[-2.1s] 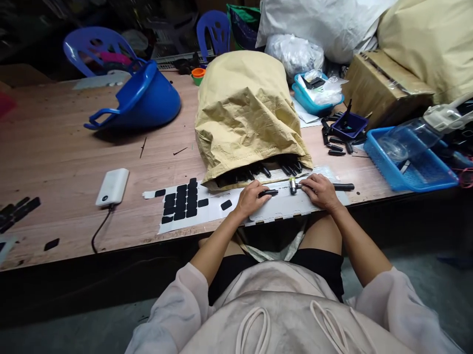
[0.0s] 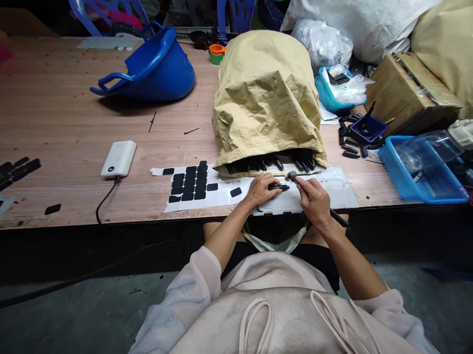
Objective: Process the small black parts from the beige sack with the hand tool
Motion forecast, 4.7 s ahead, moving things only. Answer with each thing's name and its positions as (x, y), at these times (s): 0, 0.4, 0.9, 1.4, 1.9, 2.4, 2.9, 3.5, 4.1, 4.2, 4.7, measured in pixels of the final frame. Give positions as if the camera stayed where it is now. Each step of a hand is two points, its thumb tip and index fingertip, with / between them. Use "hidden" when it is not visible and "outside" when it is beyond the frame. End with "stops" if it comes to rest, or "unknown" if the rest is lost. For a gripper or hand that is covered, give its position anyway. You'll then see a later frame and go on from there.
right hand: (298, 185)/(292, 177) (298, 187)/(292, 180) (300, 188)/(293, 180) (309, 185)/(303, 180) (307, 187)/(301, 183) (305, 187)/(300, 182) (302, 186)/(297, 181) (299, 188)/(294, 180) (297, 190)/(292, 183) (304, 187)/(299, 179) (307, 188)/(303, 182)

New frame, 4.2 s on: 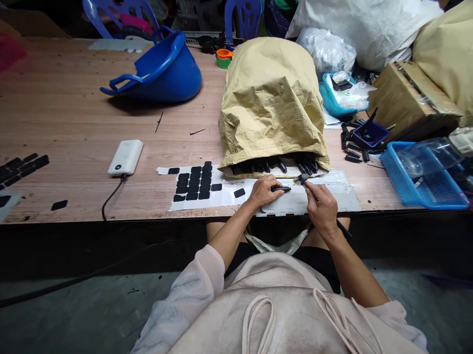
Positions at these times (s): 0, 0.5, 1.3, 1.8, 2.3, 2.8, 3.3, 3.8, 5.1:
small hammer with black handle: (322, 204) (323, 205) (315, 208) (339, 200) (318, 201) (316, 203) (335, 200) (340, 198) (341, 199)
small black plastic part: (281, 189) (281, 189) (280, 190) (282, 189) (280, 189) (281, 188) (281, 189) (286, 204) hidden
left hand: (282, 191)/(283, 188) (282, 191)/(282, 189) (283, 190)/(284, 189) (282, 193)/(283, 188) (280, 193)/(281, 188) (281, 192)/(282, 189) (281, 192)/(281, 189) (289, 209)/(287, 206) (288, 185)/(291, 182)
right hand: (307, 189)/(302, 182) (310, 190)/(306, 184) (300, 195)/(294, 187) (323, 187)/(319, 182) (304, 190)/(298, 181) (300, 191)/(293, 183) (321, 187)/(317, 179) (324, 190)/(320, 185) (324, 190)/(320, 186)

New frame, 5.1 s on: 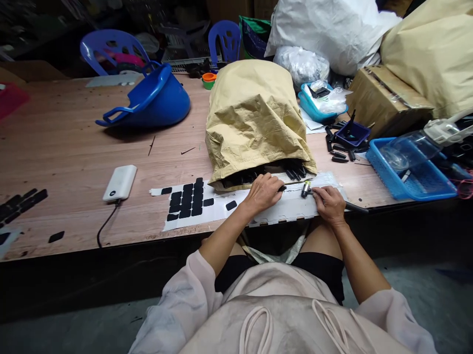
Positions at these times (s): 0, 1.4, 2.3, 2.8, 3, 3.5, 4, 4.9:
small hammer with black handle: (333, 200) (305, 208) (326, 198) stops
small black plastic part: (281, 188) (273, 196) (293, 242) hidden hidden hidden hidden hidden
left hand: (279, 192)/(282, 189) (276, 200)/(274, 197) (293, 246)/(293, 240) (277, 259)/(282, 249) (287, 221)/(291, 214) (260, 156)/(265, 145) (260, 162)/(266, 153) (277, 182)/(280, 178)
right hand: (315, 193)/(312, 189) (288, 198)/(281, 190) (309, 192)/(304, 188) stops

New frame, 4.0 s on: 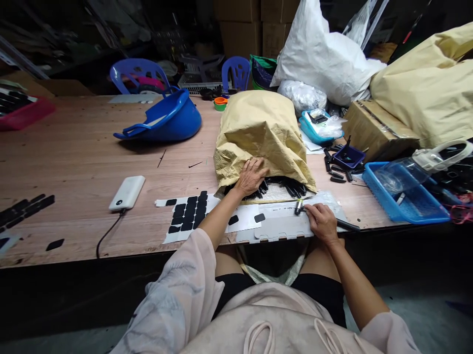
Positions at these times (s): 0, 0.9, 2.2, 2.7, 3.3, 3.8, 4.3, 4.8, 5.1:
small hammer with black handle: (325, 216) (325, 217) (304, 222) (307, 223) (330, 216) stops
small black plastic part: hidden (279, 195) (275, 212) (275, 211) (276, 212) (282, 256) hidden hidden hidden
small black plastic part: hidden hidden hidden hidden hidden hidden hidden (263, 186) (271, 203)
left hand: (262, 178)/(268, 170) (278, 199)/(280, 195) (274, 216)/(274, 211) (275, 215)/(274, 211) (274, 214)/(273, 210) (280, 260)/(281, 256) (281, 243)/(282, 243) (263, 189)/(257, 191) (271, 205)/(269, 202)
right hand: (308, 211)/(304, 206) (308, 210)/(304, 206) (287, 212)/(280, 204) (288, 214)/(281, 205) (313, 208)/(308, 204) stops

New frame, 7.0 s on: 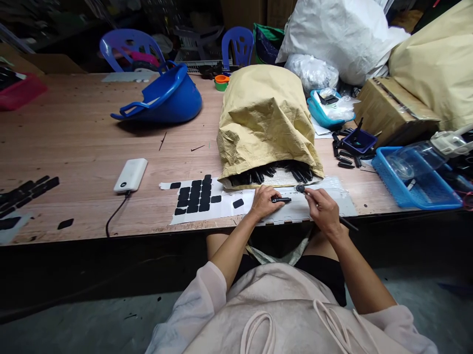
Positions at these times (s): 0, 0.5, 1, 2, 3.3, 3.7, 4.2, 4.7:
small hammer with black handle: (325, 206) (332, 199) (333, 199) (332, 200) (312, 208) (315, 210) (332, 199) (331, 198)
small black plastic part: hidden hidden hidden hidden (279, 198) (279, 198) (280, 199) (293, 242)
left hand: (283, 204)/(281, 200) (286, 206)/(283, 204) (285, 242)/(285, 232) (294, 182)/(295, 179) (283, 202)/(280, 199) (282, 201)/(281, 198) (281, 202)/(280, 198) (294, 244)/(295, 241)
right hand: (307, 196)/(302, 189) (313, 195)/(309, 193) (312, 195)/(310, 192) (313, 196)/(310, 193) (294, 201)/(285, 192) (298, 203)/(289, 192) (312, 195)/(306, 192) (312, 194)/(307, 191)

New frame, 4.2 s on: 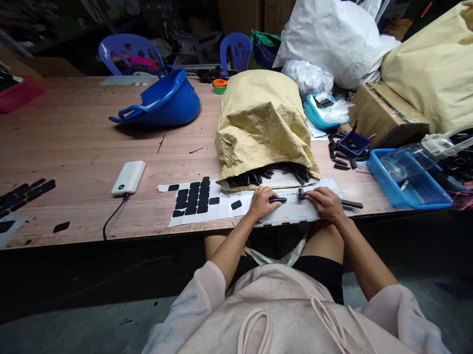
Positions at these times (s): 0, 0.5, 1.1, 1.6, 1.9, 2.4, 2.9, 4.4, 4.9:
small black plastic part: (278, 200) (291, 242) hidden hidden hidden hidden hidden hidden hidden
small black plastic part: hidden hidden hidden hidden (253, 176) (279, 201) (279, 200) (279, 204) hidden
left hand: (279, 203)/(278, 199) (292, 245)/(293, 242) (342, 283)/(349, 254) (270, 183)/(268, 183) (258, 176)/(252, 182) (276, 204)/(277, 201) (279, 204)/(279, 199) (281, 207)/(281, 203) (275, 240)/(277, 232)

